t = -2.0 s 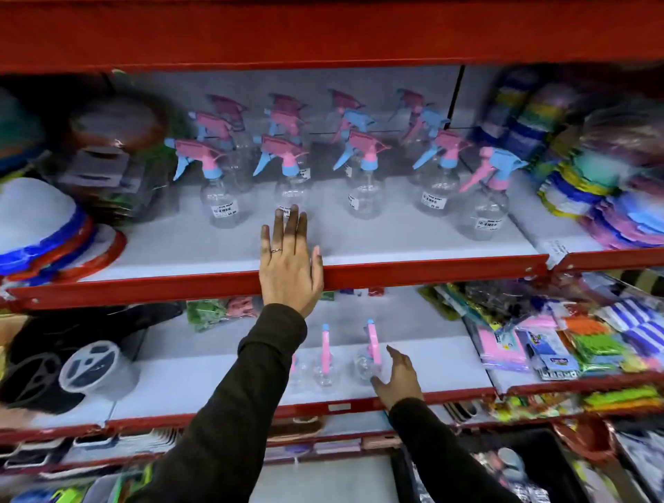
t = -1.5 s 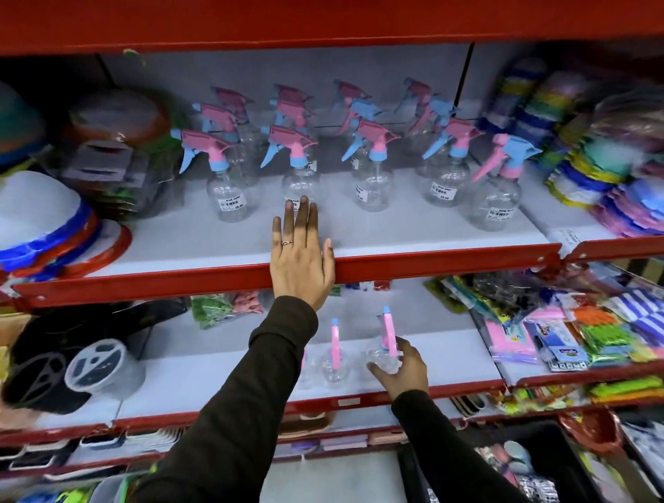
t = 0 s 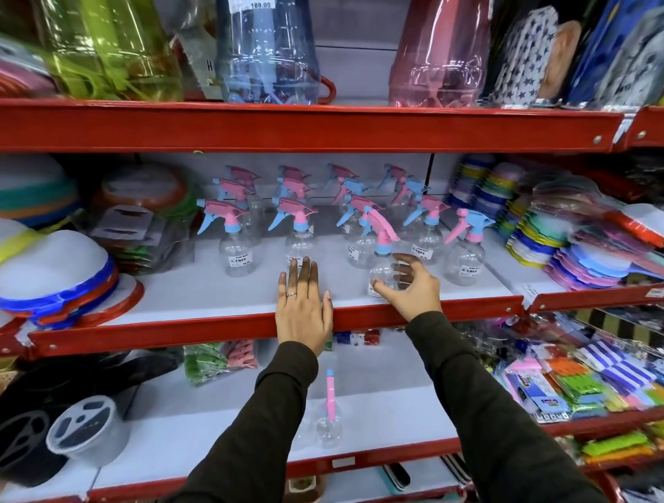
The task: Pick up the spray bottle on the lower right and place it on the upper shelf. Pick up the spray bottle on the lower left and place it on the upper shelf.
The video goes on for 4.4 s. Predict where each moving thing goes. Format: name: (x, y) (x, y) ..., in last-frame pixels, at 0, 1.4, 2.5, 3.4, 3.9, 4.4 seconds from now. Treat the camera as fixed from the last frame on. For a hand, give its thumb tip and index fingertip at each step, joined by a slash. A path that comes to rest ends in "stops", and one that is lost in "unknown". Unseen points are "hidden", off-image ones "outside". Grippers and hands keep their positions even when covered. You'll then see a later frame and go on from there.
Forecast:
clear spray bottle with pink head: (330, 417) (330, 417) (330, 417) (338, 391) (327, 320) (304, 261)
left hand: (325, 291)/(308, 264) (325, 291)/(308, 264) (267, 296)/(249, 271) stops
right hand: (372, 281)/(392, 258) (365, 275)/(387, 250) (351, 411)/(352, 385) (322, 416)/(339, 381) (308, 355)/(328, 309) (289, 283)/(319, 260)

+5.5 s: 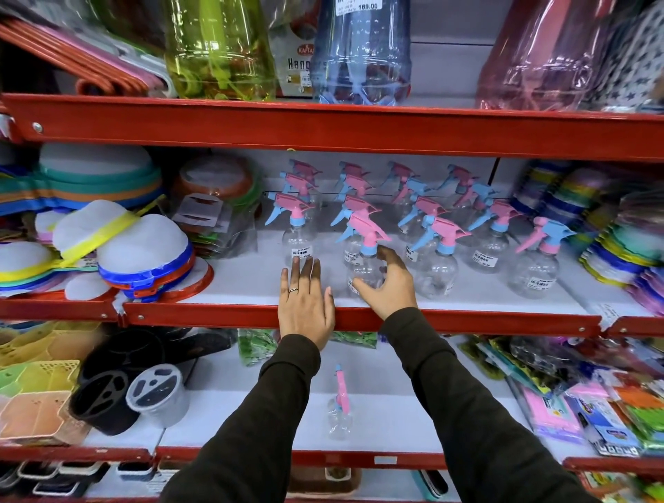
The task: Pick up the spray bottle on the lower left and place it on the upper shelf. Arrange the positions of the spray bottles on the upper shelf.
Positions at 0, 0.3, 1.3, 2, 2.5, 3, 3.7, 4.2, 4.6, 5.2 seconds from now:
clear spray bottle with pink head: (340, 409) (340, 409) (340, 409) (340, 402) (334, 395) (326, 335) (295, 261) (292, 259) stops
left hand: (328, 288)/(313, 262) (328, 288)/(313, 263) (311, 290)/(298, 265) (266, 287)/(253, 266) (265, 287)/(252, 265) (265, 289)/(252, 266) (264, 289)/(254, 265) (265, 289)/(255, 266) (265, 289)/(255, 265) (265, 278)/(260, 265)
right hand: (353, 279)/(376, 251) (349, 277)/(379, 257) (360, 310)/(370, 292) (321, 424)/(344, 405) (315, 412)/(338, 391) (303, 362)/(330, 329) (281, 282)/(309, 261) (274, 277)/(307, 258) (285, 277)/(307, 250) (286, 276)/(316, 251)

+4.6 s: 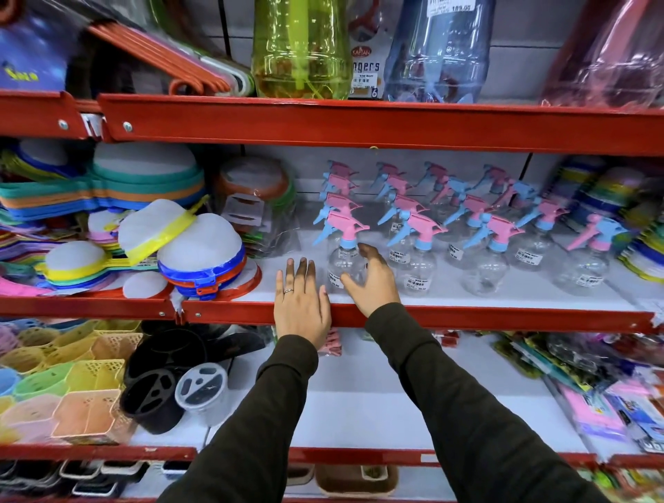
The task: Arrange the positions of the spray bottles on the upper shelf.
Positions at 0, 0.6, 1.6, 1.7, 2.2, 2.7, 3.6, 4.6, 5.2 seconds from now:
left hand: (323, 286)/(308, 264) (322, 276)/(313, 263) (338, 281)/(337, 270) (355, 288)/(358, 275) (405, 276)/(392, 269) (404, 275)/(394, 269) (446, 292)/(439, 269) (489, 276)/(478, 271) (530, 288)/(515, 266)
right hand: (340, 275)/(360, 248) (342, 274)/(367, 249) (383, 286)/(383, 261) (401, 289)/(401, 264) (431, 279)/(442, 259) (424, 279)/(430, 260) (478, 283)/(475, 265) (506, 283)/(502, 263) (554, 289)/(549, 269)

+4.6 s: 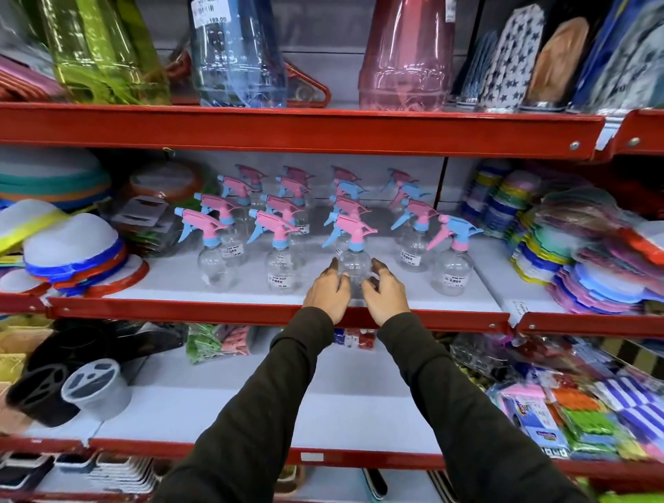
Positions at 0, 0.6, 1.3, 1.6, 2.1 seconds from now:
clear spray bottle with blue head: (454, 257) (454, 257) (456, 257) (443, 257) (427, 259)
left hand: (345, 274)/(345, 270) (366, 285)/(359, 264) (450, 274)/(435, 258) (437, 276)/(423, 262) (425, 280)/(415, 265)
right hand: (364, 282)/(369, 262) (399, 287)/(400, 268) (470, 281)/(475, 267) (456, 281)/(459, 267) (437, 284)/(442, 270)

